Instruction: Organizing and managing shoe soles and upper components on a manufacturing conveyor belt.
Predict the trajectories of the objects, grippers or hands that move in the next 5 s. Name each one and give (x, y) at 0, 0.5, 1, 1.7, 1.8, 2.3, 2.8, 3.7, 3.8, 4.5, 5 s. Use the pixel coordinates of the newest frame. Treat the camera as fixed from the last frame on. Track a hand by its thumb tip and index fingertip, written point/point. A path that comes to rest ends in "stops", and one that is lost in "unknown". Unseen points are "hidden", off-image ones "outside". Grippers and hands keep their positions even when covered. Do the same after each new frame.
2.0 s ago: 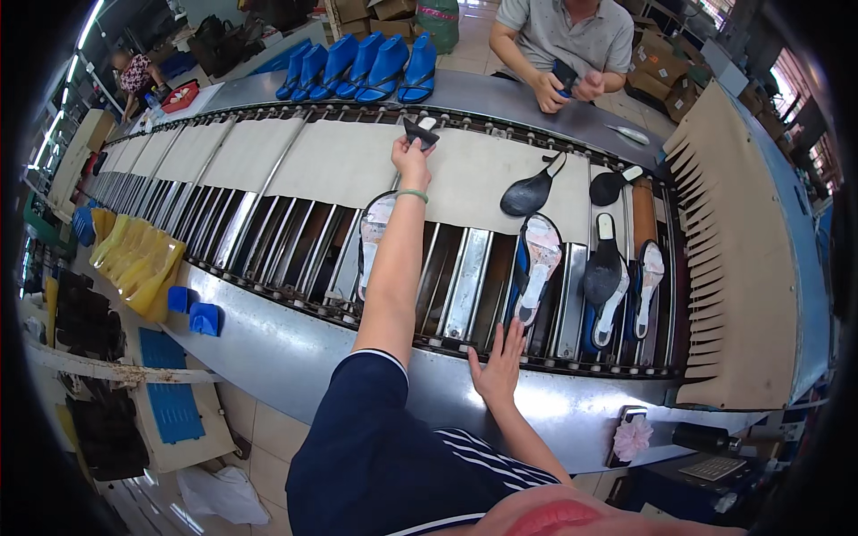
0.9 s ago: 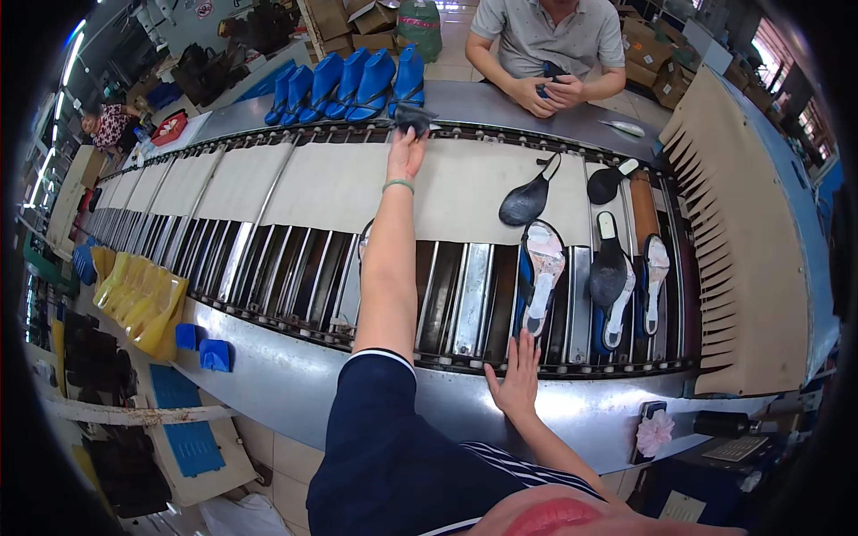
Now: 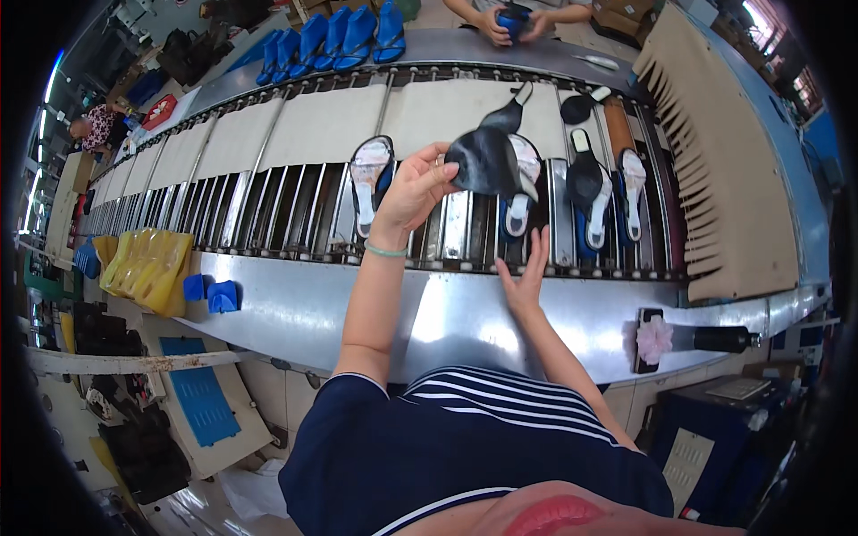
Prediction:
black high-heel shoe sole: (485, 161) (533, 271) (537, 278) (543, 310) (540, 308) (545, 309) (558, 309) (659, 326) (662, 296) (651, 148) (635, 160)
shoe upper on blue last with white insole: (370, 180) (370, 180) (370, 180) (366, 179) (361, 178) (360, 181) (404, 174) (654, 204) (653, 205) (662, 207) (662, 207)
left hand: (454, 165)/(464, 149) (498, 269)/(517, 255) (504, 266)/(516, 261) (380, 201)/(338, 178) (378, 205)/(340, 184) (369, 202)/(339, 191) (414, 192)/(396, 166) (660, 226)/(647, 219) (650, 230)/(641, 224) (496, 306)/(499, 282) (502, 303)/(509, 280)
right hand: (500, 260)/(536, 230) (534, 299)/(560, 246) (536, 303)/(570, 257) (545, 327)/(551, 286) (548, 326)/(549, 289) (538, 329)/(548, 310) (562, 322)/(566, 310) (671, 347)/(685, 326) (677, 312)/(687, 291) (661, 143)/(656, 136) (634, 157)/(635, 159)

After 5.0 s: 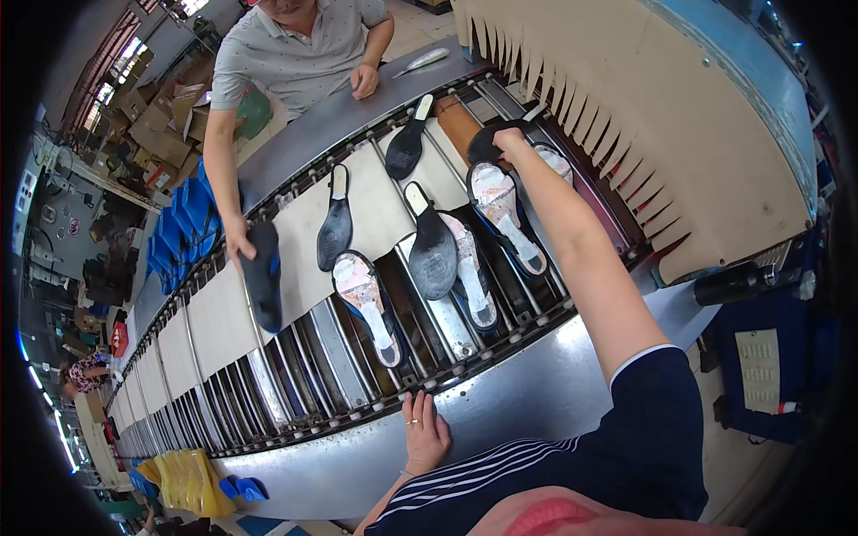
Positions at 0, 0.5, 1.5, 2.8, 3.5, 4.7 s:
black high-heel shoe sole: (493, 139) (477, 146) stops
left hand: (439, 419)/(429, 398) (442, 418)/(431, 398) (422, 443)/(415, 437) (375, 473)/(357, 463) (378, 482)/(355, 473) (377, 479)/(359, 472)
right hand: (489, 139)/(493, 139) (507, 261)/(491, 261) (495, 387)/(494, 386) (491, 387)/(493, 382) (493, 385)/(494, 382) (498, 383)/(499, 381)

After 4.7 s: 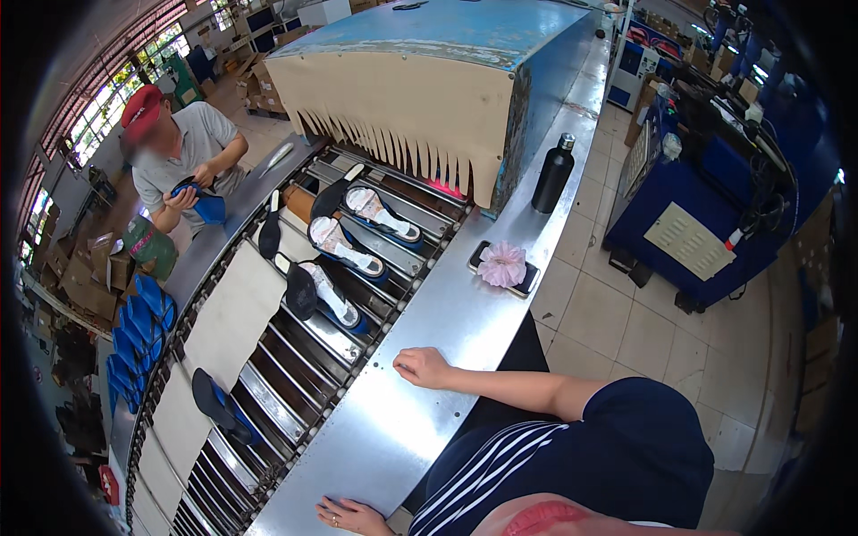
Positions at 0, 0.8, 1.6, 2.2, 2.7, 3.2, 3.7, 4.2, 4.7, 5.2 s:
right hand: (398, 368)/(399, 367) (399, 363)/(397, 361) (402, 364)/(396, 357) (404, 361)/(400, 356) (407, 358)/(401, 353) (413, 354)/(405, 349) (416, 351)/(408, 348) (417, 349)/(409, 346) stops

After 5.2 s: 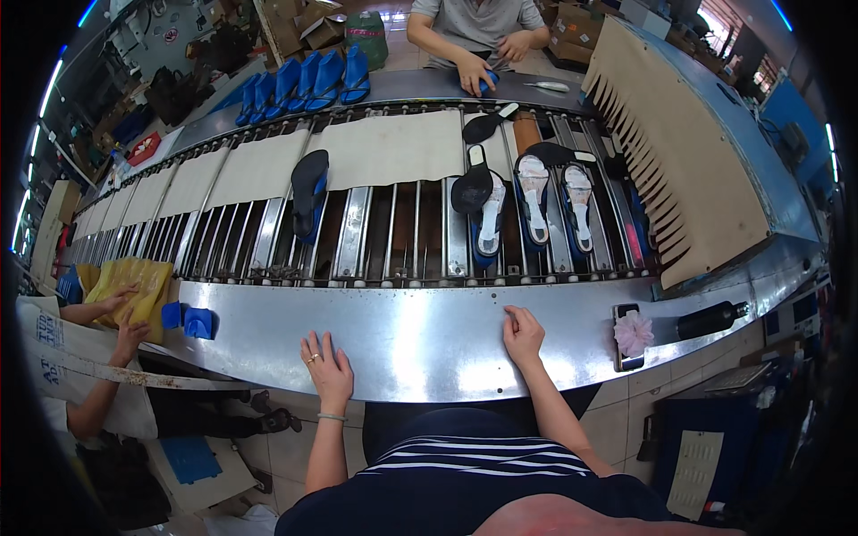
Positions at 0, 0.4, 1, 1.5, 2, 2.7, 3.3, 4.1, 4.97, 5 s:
right hand: (509, 318)/(507, 310) (510, 318)/(508, 310) (512, 318)/(510, 311) (513, 317)/(511, 310) (515, 317)/(513, 310) (515, 318)/(514, 310) (519, 317)/(517, 310) (524, 315)/(522, 309) stops

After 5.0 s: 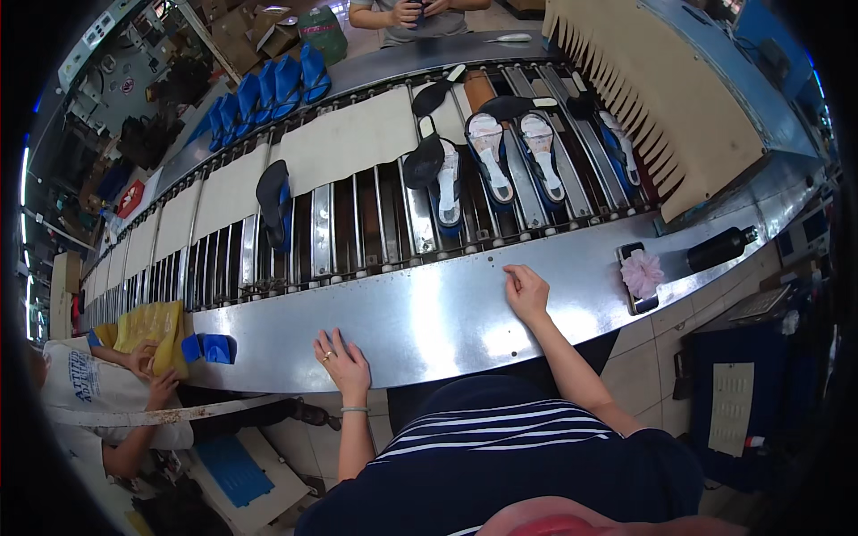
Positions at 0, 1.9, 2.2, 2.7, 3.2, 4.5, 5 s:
right hand: (510, 278)/(507, 272) (517, 274)/(514, 268) (519, 274)/(515, 268) (521, 273)/(518, 268) (523, 272)/(520, 266) (529, 271)/(526, 265) (531, 270)/(527, 264)

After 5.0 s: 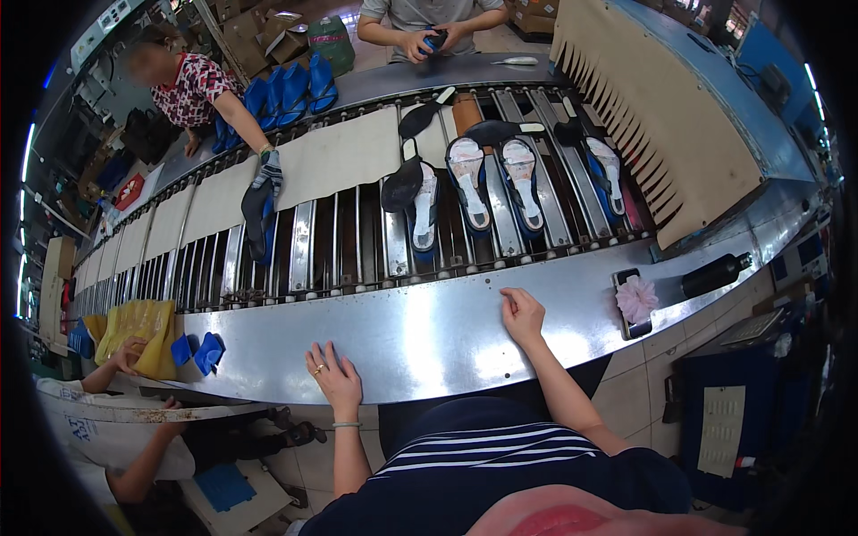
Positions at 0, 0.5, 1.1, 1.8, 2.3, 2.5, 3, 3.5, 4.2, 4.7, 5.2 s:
right hand: (506, 299)/(503, 293) (508, 298)/(506, 293) (511, 298)/(508, 292) (515, 297)/(511, 291) (517, 296)/(514, 290) (518, 296)/(515, 290) (521, 297)/(518, 291) (527, 293)/(522, 285) (536, 277)/(536, 277) (540, 270)/(544, 277) (537, 263)/(538, 265)

